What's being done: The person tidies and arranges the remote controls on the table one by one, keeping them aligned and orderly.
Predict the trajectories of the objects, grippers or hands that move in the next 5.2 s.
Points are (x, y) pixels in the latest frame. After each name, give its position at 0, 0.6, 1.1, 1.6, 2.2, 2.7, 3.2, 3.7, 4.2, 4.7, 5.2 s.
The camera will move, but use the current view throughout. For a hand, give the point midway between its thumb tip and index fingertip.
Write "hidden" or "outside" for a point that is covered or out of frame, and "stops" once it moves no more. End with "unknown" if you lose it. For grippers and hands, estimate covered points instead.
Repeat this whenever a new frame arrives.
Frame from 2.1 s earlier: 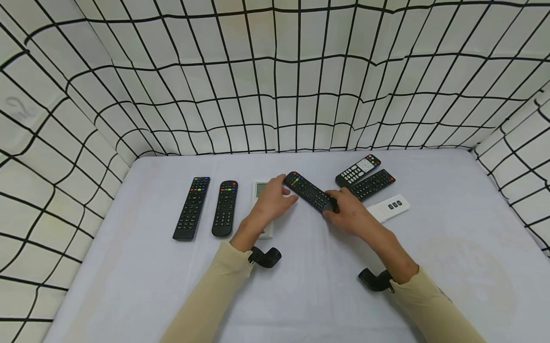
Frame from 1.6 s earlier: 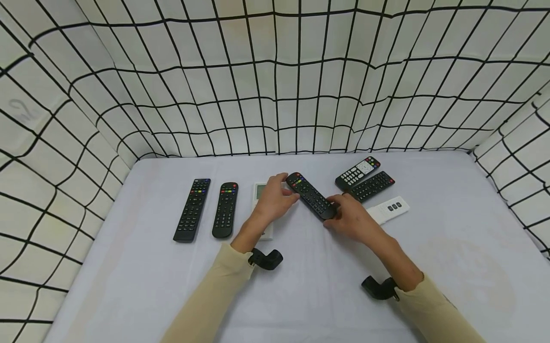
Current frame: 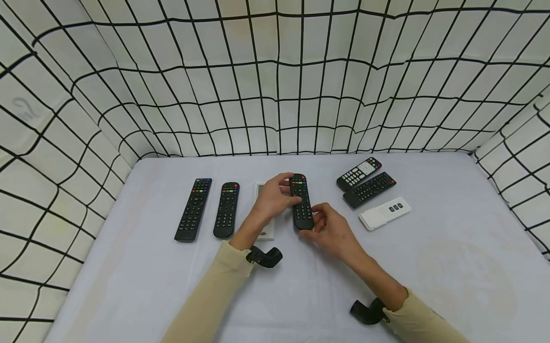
left hand: (286, 186) (285, 190) (285, 193) (285, 193) (287, 190) (303, 187) (313, 188) (321, 188) (324, 187) (329, 186) (328, 184)
right hand: (297, 221) (291, 226) (291, 227) (291, 227) (308, 209) (345, 180) (363, 168) (373, 161) (371, 162) (365, 165) (363, 165)

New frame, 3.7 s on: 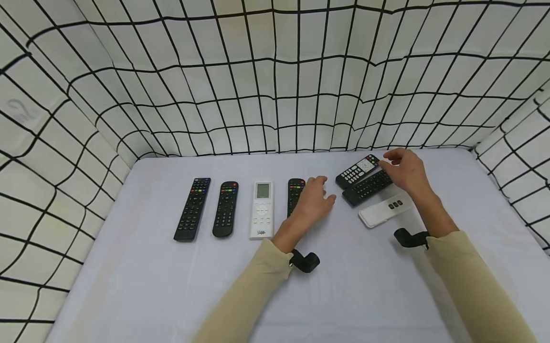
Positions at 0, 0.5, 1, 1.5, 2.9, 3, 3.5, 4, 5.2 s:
black remote with white buttons: (358, 171) (358, 171) (358, 171) (358, 173) (352, 172) (352, 173) (346, 178) (341, 184) (333, 194)
left hand: (320, 186) (323, 185) (328, 184) (327, 182) (333, 186) (333, 187) (330, 192) (328, 198) (322, 205)
right hand: (372, 159) (370, 160) (364, 162) (362, 163) (352, 154) (350, 154) (341, 157) (334, 163) (326, 172)

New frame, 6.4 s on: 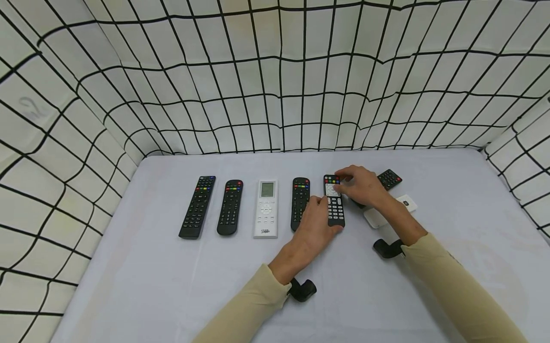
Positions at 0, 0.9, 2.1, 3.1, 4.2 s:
black rectangular remote control: (378, 188) (378, 188) (374, 188) (378, 194) (374, 198)
left hand: (323, 212) (325, 204) (348, 196) (354, 204) (361, 212)
right hand: (324, 180) (343, 167) (381, 171) (380, 175) (360, 175)

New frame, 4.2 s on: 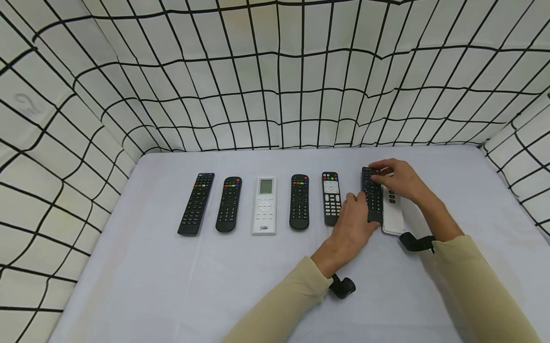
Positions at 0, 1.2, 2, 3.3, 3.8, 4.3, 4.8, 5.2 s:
small white remote control: (392, 209) (392, 209) (392, 209) (397, 211) (404, 206) (404, 198) stops
left hand: (359, 209) (355, 209) (363, 213) (383, 241) (392, 236) (396, 226) (397, 221) (399, 220)
right hand: (359, 172) (352, 175) (379, 172) (386, 188) (393, 183) (392, 176) stops

